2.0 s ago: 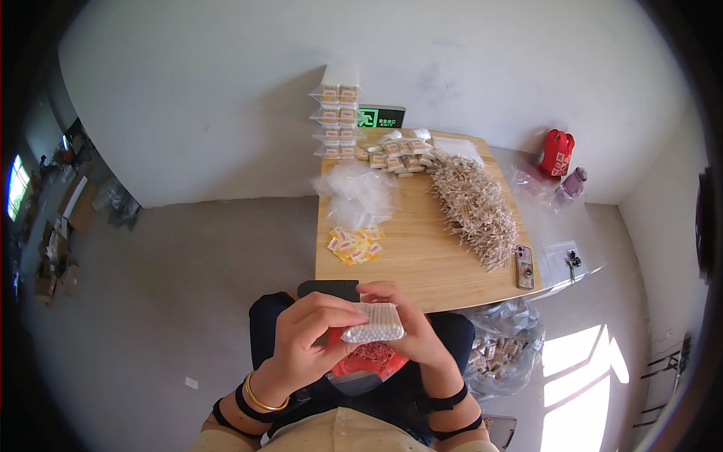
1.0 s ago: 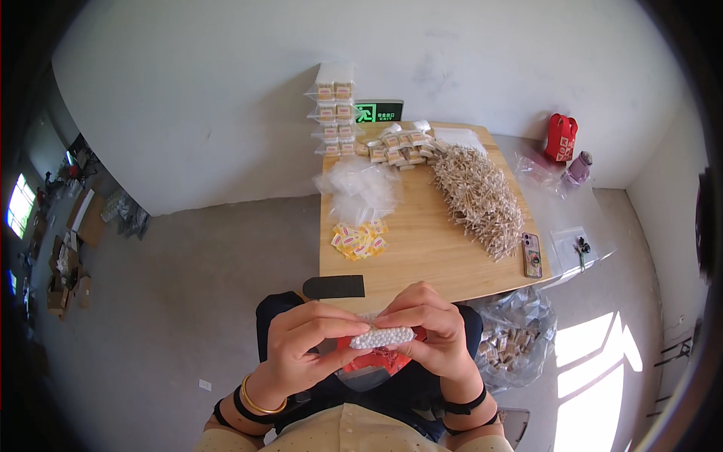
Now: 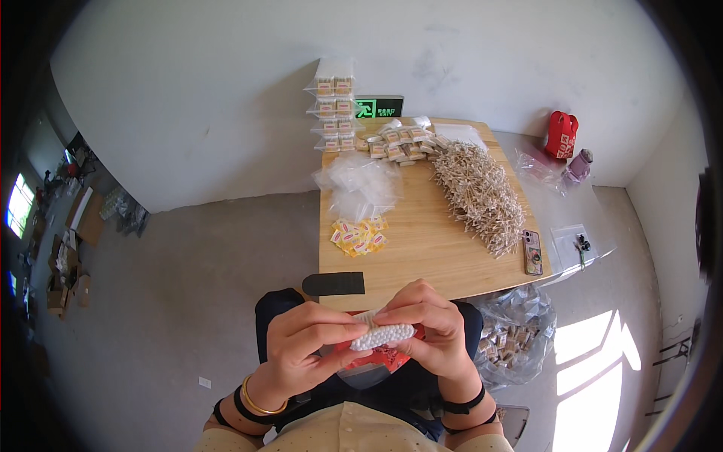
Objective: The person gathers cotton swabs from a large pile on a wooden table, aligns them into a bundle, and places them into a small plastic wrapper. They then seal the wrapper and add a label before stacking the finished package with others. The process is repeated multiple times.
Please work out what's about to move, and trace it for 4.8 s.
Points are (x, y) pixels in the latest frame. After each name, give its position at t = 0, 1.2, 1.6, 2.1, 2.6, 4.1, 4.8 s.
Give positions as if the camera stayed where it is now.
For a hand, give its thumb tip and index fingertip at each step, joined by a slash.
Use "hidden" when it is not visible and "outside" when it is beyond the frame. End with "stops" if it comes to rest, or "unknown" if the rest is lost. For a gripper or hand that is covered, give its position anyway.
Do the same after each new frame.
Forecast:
left hand: (369, 350)/(360, 330) (361, 340)/(350, 318) (356, 342)/(342, 317) (361, 346)/(344, 316) (361, 350)/(349, 331) (365, 351)/(359, 334) (362, 352)/(357, 334)
right hand: (383, 347)/(378, 319) (377, 348)/(373, 319) (382, 347)/(380, 319) (387, 345)/(382, 323) (377, 358)/(370, 322) (378, 355)/(380, 334) (375, 357)/(376, 332)

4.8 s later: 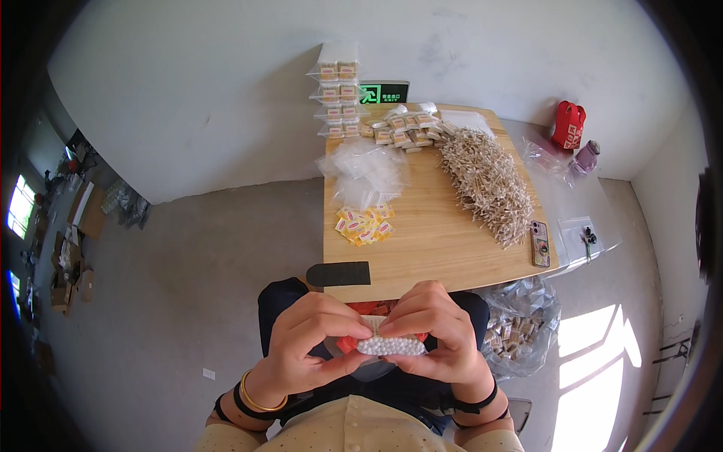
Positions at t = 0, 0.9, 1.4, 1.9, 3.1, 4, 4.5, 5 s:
clear packet of cotton swabs: (387, 339) (388, 336) (390, 338) (397, 336) (383, 337) (363, 302) (341, 302) (349, 312)
left hand: (370, 350)/(364, 333) (373, 342)/(366, 325) (382, 339)/(371, 326) (377, 340)/(375, 327) (375, 333)/(383, 308) (316, 276)/(328, 278) (311, 251)/(324, 269) (318, 258)/(338, 277)
right hand: (383, 357)/(385, 331) (383, 352)/(386, 329) (386, 352)/(389, 331) (392, 348)/(396, 326) (394, 348)/(394, 332) (360, 334)/(379, 298) (352, 324)/(354, 276) (372, 307)/(339, 294)

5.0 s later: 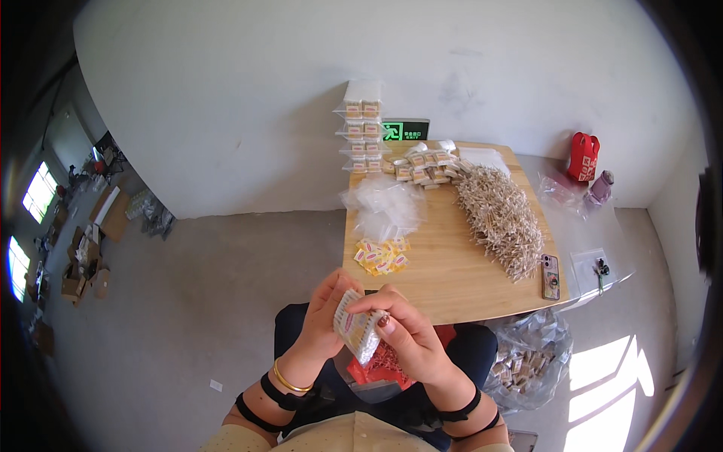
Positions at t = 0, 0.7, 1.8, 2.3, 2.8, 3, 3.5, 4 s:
clear packet of cotton swabs: (358, 327) (367, 332) (382, 334) (376, 303) (363, 321) (366, 329) (365, 325) (376, 315)
left hand: (336, 279)/(352, 297) (355, 287)/(365, 307) (383, 349)/(371, 317) (352, 303)/(336, 278) (346, 301)/(355, 299) (350, 306)/(360, 308) (369, 316)/(358, 302) (388, 319)/(373, 305)
right hand: (378, 321)/(351, 308) (364, 351)/(359, 313) (395, 336)/(391, 315) (417, 298)/(403, 308) (397, 303)/(393, 321) (395, 310)/(392, 326) (400, 304)/(398, 314) (412, 306)/(407, 319)

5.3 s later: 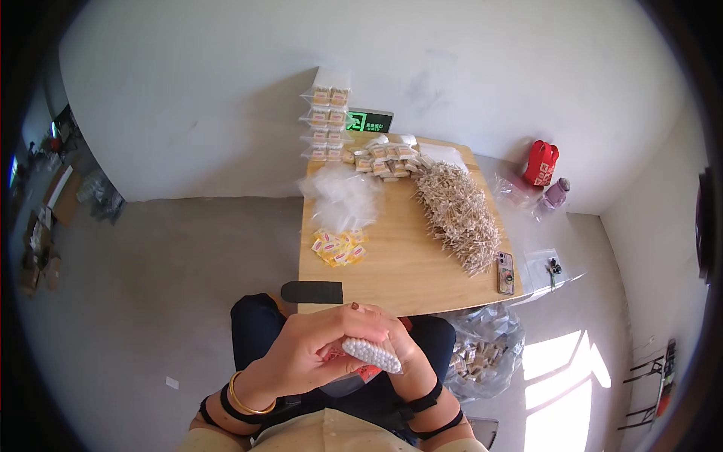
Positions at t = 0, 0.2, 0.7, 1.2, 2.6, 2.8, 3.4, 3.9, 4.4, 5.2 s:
clear packet of cotton swabs: (372, 351) (369, 353) (332, 288) (344, 309) (341, 308) (345, 308) (362, 309) (364, 309) (361, 296) (367, 320)
left hand: (370, 362)/(379, 337) (369, 363)/(377, 341) (319, 286)/(313, 283) (346, 303)/(340, 297) (349, 315)/(336, 297) (349, 317)/(339, 300) (350, 324)/(342, 302) (359, 324)/(348, 302) (362, 302)/(349, 289) (357, 310)/(354, 303)
right hand: (366, 305)/(335, 317) (366, 303)/(338, 320) (382, 281)/(368, 284) (378, 283)/(374, 301) (364, 317)/(366, 301) (364, 313)/(364, 297) (362, 318)/(373, 297) (370, 317)/(372, 297) (370, 298)/(370, 280) (378, 304)/(372, 292)

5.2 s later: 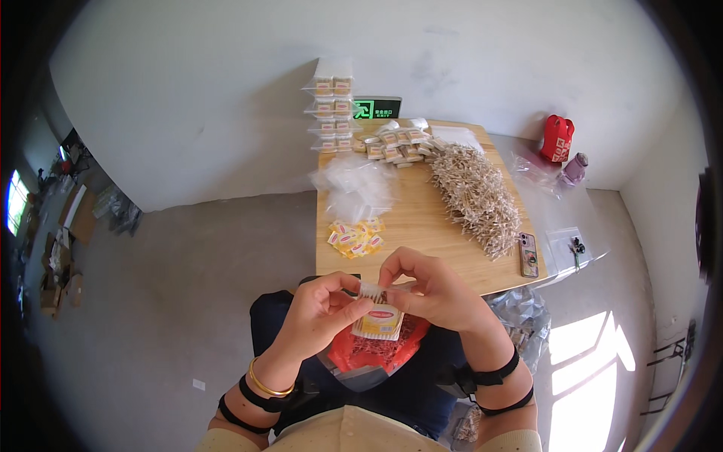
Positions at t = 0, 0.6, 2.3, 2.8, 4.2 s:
clear packet of cotton swabs: (378, 314) (378, 305) (382, 337) (381, 342) (377, 324)
left hand: (367, 304)/(364, 296) (372, 296)/(368, 288) (378, 343)/(378, 307) (386, 351)/(381, 315) (370, 342)/(351, 327)
right hand: (388, 297)/(383, 284) (386, 277)/(387, 273) (374, 321)/(370, 311) (379, 320)/(374, 312) (374, 324)/(366, 317)

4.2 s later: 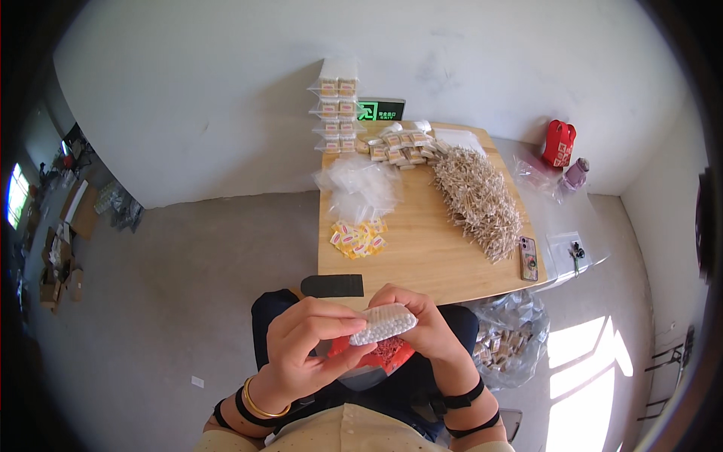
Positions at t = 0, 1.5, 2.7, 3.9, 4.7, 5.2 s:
clear packet of cotton swabs: (381, 323) (355, 297) (356, 315) (361, 335) (372, 348) (375, 349)
left hand: (374, 341)/(356, 325) (341, 297)/(362, 280) (337, 321)/(366, 291) (358, 352)/(356, 324) (369, 367)/(365, 337) (369, 372)/(366, 352)
right hand: (377, 323)/(370, 316) (374, 318)/(377, 303) (373, 333)/(378, 326) (377, 349)/(384, 320) (386, 361)/(384, 336) (389, 367)/(387, 344)

